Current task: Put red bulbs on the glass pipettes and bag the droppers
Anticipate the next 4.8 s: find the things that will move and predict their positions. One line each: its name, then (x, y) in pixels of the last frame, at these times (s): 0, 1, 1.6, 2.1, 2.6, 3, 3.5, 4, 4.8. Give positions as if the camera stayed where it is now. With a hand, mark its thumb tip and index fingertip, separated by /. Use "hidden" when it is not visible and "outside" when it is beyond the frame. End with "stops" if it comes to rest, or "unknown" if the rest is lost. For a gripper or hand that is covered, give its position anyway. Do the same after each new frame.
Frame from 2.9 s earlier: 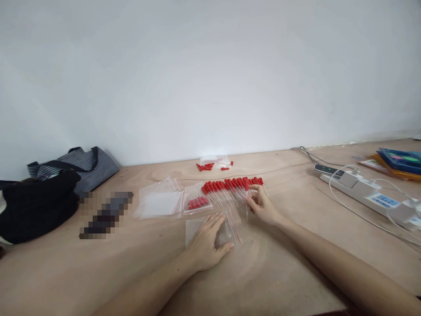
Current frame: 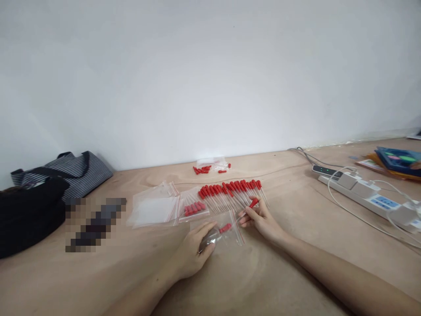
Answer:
glass dropper with red bulb: (246, 212) (216, 232) (214, 236) stops
glass dropper with red bulb: hidden hidden (230, 194) (245, 190) (240, 224) (223, 238) (217, 239) stops
glass dropper with red bulb: hidden hidden hidden hidden hidden hidden hidden (234, 200) (250, 208)
right hand: (246, 205)/(248, 199) (234, 228)/(234, 232) (225, 189)/(228, 188) (241, 184)/(244, 186) (246, 215)/(247, 212) (234, 234)/(234, 237) (229, 231)/(232, 233) (234, 196)/(236, 198) (249, 204)/(253, 189)

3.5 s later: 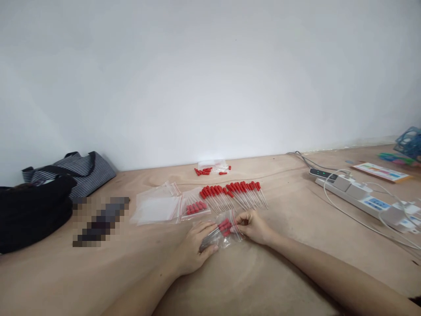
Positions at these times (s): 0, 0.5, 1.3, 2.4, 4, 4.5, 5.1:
glass dropper with red bulb: hidden (235, 201) (250, 207) (227, 236) (220, 239) stops
glass dropper with red bulb: hidden hidden hidden hidden (232, 196) (253, 209) (238, 229)
right hand: (229, 229)/(232, 231) (235, 197)/(236, 199) (249, 203)/(253, 190) (236, 238)/(241, 231) (226, 198)/(227, 189) (251, 206)/(260, 195) (243, 226)/(249, 222)

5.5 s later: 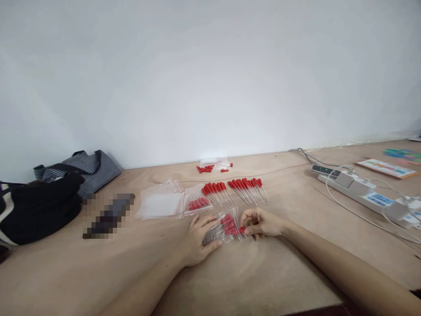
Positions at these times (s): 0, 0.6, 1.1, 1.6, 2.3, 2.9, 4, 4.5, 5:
clear zip bag: (220, 228) (219, 229) (217, 227) (218, 221) (218, 215) stops
glass dropper with red bulb: (232, 234) (218, 238) hidden hidden hidden hidden hidden hidden hidden
left hand: (218, 243)/(222, 222) (220, 243)/(222, 221) (209, 230)/(220, 220) (213, 225)/(217, 216) (210, 231)/(214, 229) (208, 231)/(212, 230) (214, 225)/(216, 226) (216, 224)/(219, 224) (203, 225)/(206, 225)
right hand: (244, 236)/(244, 230) (232, 237)/(236, 232) (244, 221)/(237, 215) (240, 223)/(237, 224) (236, 221)/(237, 223) (234, 223)/(231, 222) (227, 225)/(225, 224) (225, 223)/(221, 223) (230, 222)/(229, 226)

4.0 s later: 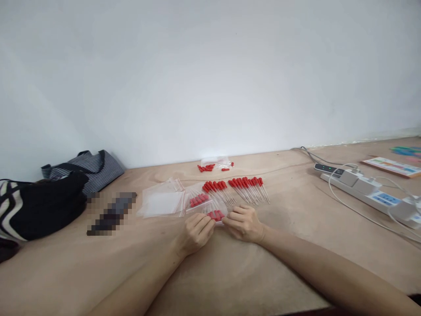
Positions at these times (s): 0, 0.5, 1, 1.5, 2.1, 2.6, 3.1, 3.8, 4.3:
clear zip bag: (213, 212) (214, 211) (215, 212) (221, 214) (197, 198) stops
clear zip bag: hidden hidden hidden (160, 199) (160, 199) (163, 198) (164, 192) (212, 219) (210, 221)
left hand: (213, 224)/(216, 225) (215, 222)/(218, 222) (202, 223)/(206, 224) (201, 216)/(203, 211) (189, 192)/(186, 184) (166, 194)/(166, 191) (172, 196)/(175, 193) (226, 241)/(224, 211) (226, 239)/(223, 210)
right hand: (226, 223)/(224, 223) (224, 222)/(220, 222) (229, 221)/(229, 225) (240, 221)/(238, 225) (234, 229)/(233, 230) (233, 227)/(233, 229) (234, 221)/(233, 223) (233, 218)/(233, 221) (229, 221)/(233, 226)

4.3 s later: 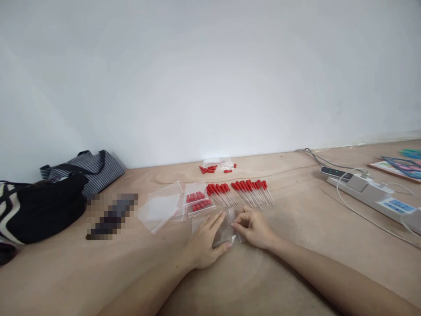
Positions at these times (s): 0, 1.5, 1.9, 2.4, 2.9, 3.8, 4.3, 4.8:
glass dropper with red bulb: hidden (231, 185) (254, 204) (223, 230) (220, 235) stops
glass dropper with red bulb: hidden hidden hidden hidden hidden (230, 191) (250, 204) (227, 226)
left hand: (230, 245)/(227, 215) (220, 235)/(223, 220) (220, 234)/(222, 219) (221, 233)/(222, 217) (219, 232)/(221, 220) (218, 243)/(222, 225) (217, 241)/(219, 218) (215, 244)/(219, 220)
right hand: (233, 226)/(238, 231) (233, 187)/(232, 174) (257, 199)/(260, 190) (235, 227)/(232, 228) (237, 192)/(235, 193) (229, 192)/(226, 190) (251, 200)/(259, 191) (238, 223)/(236, 222)

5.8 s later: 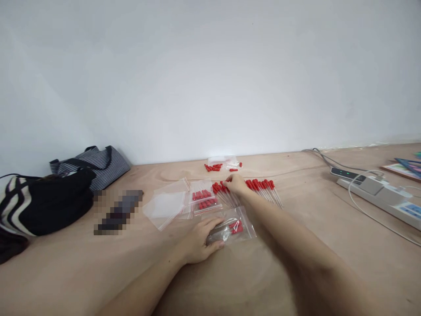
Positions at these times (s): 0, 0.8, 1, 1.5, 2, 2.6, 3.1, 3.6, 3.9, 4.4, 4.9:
glass dropper with red bulb: (228, 190) (248, 209) (231, 223) (229, 226) (229, 226) (229, 226) hidden hidden hidden hidden hidden
glass dropper with red bulb: hidden hidden hidden hidden (233, 194) (263, 202) (233, 219) (229, 223) stops
glass dropper with red bulb: hidden hidden hidden hidden hidden hidden hidden hidden hidden (225, 195) (265, 204)
right hand: (223, 183)/(226, 184) (257, 197)/(260, 202) (239, 216)/(241, 215) (240, 195)/(240, 196) (223, 193)/(224, 185) (262, 198)/(273, 190) (242, 212)/(241, 212) (241, 214)/(239, 219) (243, 198)/(237, 196) (220, 194)/(221, 188) (265, 200)/(276, 190)

